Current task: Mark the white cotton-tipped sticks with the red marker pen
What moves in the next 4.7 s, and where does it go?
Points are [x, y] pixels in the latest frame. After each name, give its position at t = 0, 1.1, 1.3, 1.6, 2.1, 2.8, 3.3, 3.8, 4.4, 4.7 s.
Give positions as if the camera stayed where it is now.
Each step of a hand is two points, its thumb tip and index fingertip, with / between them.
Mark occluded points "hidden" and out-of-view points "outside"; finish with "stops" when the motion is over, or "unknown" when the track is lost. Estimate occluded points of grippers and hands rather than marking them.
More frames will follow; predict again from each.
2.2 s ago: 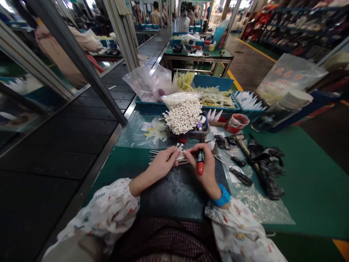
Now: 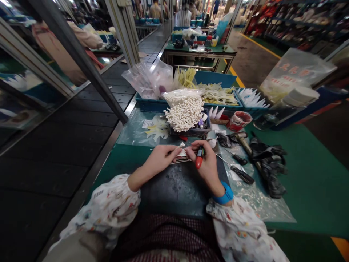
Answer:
red and black marker pen: [200, 156] [208, 153] [208, 154] [206, 153] [207, 153] [209, 152] [209, 150] [209, 153] [205, 159] [204, 164]
small bunch of white cotton-tipped sticks: [177, 151] [179, 157] [178, 157] [179, 157] [179, 157] [179, 155] [180, 154] [180, 157] [180, 158] [180, 154]
left hand: [181, 149]/[179, 158] [189, 158]/[191, 165] [188, 157]/[189, 164] [188, 156]/[189, 163] [189, 156]/[187, 166] [188, 155]/[189, 164] [187, 155]/[186, 165] [188, 157]/[189, 167] [187, 162]/[185, 173] [187, 155]/[184, 163]
right hand: [187, 149]/[192, 147] [190, 148]/[199, 146] [189, 148]/[199, 146] [189, 149]/[198, 145] [189, 150]/[199, 145] [189, 149]/[198, 145] [189, 149]/[197, 142] [188, 150]/[198, 145] [187, 153]/[194, 151] [188, 153]/[193, 152]

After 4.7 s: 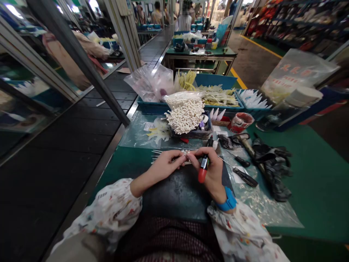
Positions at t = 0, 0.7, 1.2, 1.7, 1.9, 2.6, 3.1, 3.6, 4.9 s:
red and black marker pen: [204, 166] [208, 174] [213, 173] [217, 165] [217, 164] [218, 166] [219, 163] [213, 158] [211, 155]
small bunch of white cotton-tipped sticks: hidden hidden hidden hidden hidden [163, 112] [140, 106] [184, 156] [183, 152]
left hand: [188, 157]/[185, 165] [184, 154]/[183, 161] [181, 151]/[182, 157] [179, 155]/[181, 149] [170, 137]/[169, 134] [169, 112]/[169, 113] [150, 104]/[153, 109] [192, 153]/[192, 161] [191, 154]/[188, 163]
right hand: [189, 155]/[194, 155] [192, 162]/[194, 163] [197, 161]/[199, 161] [202, 155]/[206, 150] [202, 155]/[206, 151] [202, 157]/[205, 153] [208, 154]/[215, 149] [204, 152]/[202, 146] [192, 151]/[198, 145]

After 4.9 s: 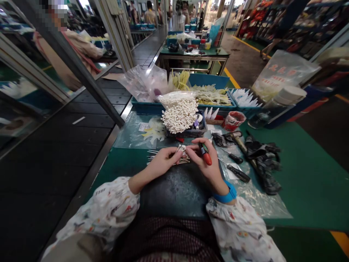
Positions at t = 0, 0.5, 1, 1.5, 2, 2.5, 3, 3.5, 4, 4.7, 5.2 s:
red and black marker pen: [205, 153] [207, 151] [207, 152] [204, 153] [206, 152] [206, 152] [205, 154] [216, 163] [201, 167] [206, 156] [196, 153]
small bunch of white cotton-tipped sticks: [178, 151] [179, 152] [178, 149] [179, 151] [179, 152] [179, 153] [178, 152] [173, 148] [175, 151] [176, 153] [169, 145]
left hand: [185, 153]/[183, 161] [186, 153]/[178, 164] [183, 150]/[179, 160] [184, 152]/[179, 163] [187, 154]/[178, 166] [187, 155]/[179, 167] [187, 153]/[176, 164] [179, 148]/[178, 155] [181, 151]/[180, 159] [183, 153]/[178, 164] [175, 145]/[178, 148]
right hand: [186, 149]/[193, 144] [187, 149]/[196, 143] [189, 147]/[196, 142] [186, 149]/[193, 143] [187, 149]/[194, 143] [186, 151]/[193, 144] [186, 149]/[195, 146] [200, 151]/[200, 141] [188, 157]/[190, 157] [186, 150]/[191, 145] [186, 151]/[188, 148]

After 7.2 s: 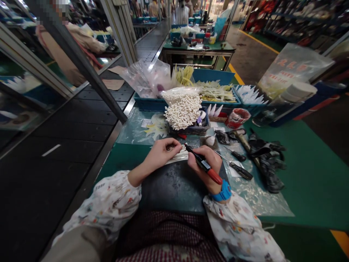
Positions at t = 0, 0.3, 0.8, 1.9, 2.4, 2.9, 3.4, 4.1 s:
red and black marker pen: [204, 164] [210, 165] [215, 158] [213, 161] [214, 163] [211, 150] [206, 154] [206, 152]
small bunch of white cotton-tipped sticks: hidden hidden hidden [162, 105] [152, 98] [178, 153] [180, 152] [180, 150]
left hand: [183, 147]/[180, 150] [182, 145]/[180, 149] [177, 148]/[176, 146] [167, 105]/[168, 105] [149, 88]/[152, 94] [190, 147]/[189, 154] [186, 147]/[184, 159] [184, 148]/[181, 160]
right hand: [190, 154]/[191, 155] [194, 154]/[197, 154] [200, 148]/[204, 145] [198, 151]/[201, 149] [201, 152]/[203, 148] [203, 139]/[204, 134] [192, 143]/[195, 139] [190, 145]/[196, 139]

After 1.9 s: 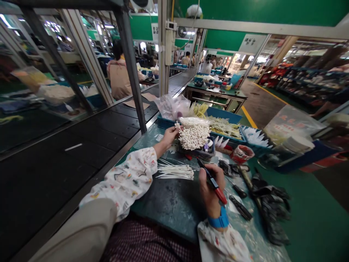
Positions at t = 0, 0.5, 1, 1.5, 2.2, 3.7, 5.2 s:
red and black marker pen: [212, 181] [213, 183] [212, 172] [207, 175] stops
small bunch of white cotton-tipped sticks: [178, 127] [175, 120] [183, 167] [185, 167] [185, 165] stops
left hand: [183, 127]/[183, 128] [175, 114]/[175, 117] [195, 164]/[192, 171] [191, 164]/[187, 175] [189, 165]/[184, 175] [188, 165]/[182, 175] [189, 165]/[182, 173]
right hand: [201, 170]/[203, 168] [203, 170]/[206, 167] [206, 161]/[208, 157] [197, 162]/[200, 160] [195, 163]/[200, 160] [193, 164]/[201, 161] [193, 163]/[201, 163]

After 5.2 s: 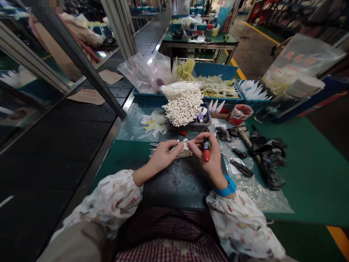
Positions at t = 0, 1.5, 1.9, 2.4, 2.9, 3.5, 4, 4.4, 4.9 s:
red and black marker pen: [207, 149] [213, 151] [204, 150] [200, 148] [203, 151] [206, 148] [207, 146] [208, 148] [206, 149]
small bunch of white cotton-tipped sticks: [179, 146] [174, 142] [176, 146] [177, 146] [169, 144] [179, 146] [178, 149] stops
left hand: [184, 145]/[178, 155] [180, 142]/[176, 150] [182, 145]/[179, 154] [177, 145]/[180, 144] [179, 139]/[182, 146] [185, 145]/[186, 154] [185, 147]/[180, 159] [188, 147]/[183, 162] [187, 148]/[188, 158]
right hand: [188, 143]/[197, 139] [200, 141]/[201, 133] [189, 142]/[195, 142] [189, 144]/[193, 144] [189, 143]/[193, 140] [187, 145]/[197, 138] [188, 143]/[198, 136] [189, 143]/[198, 139] [187, 145]/[195, 140]

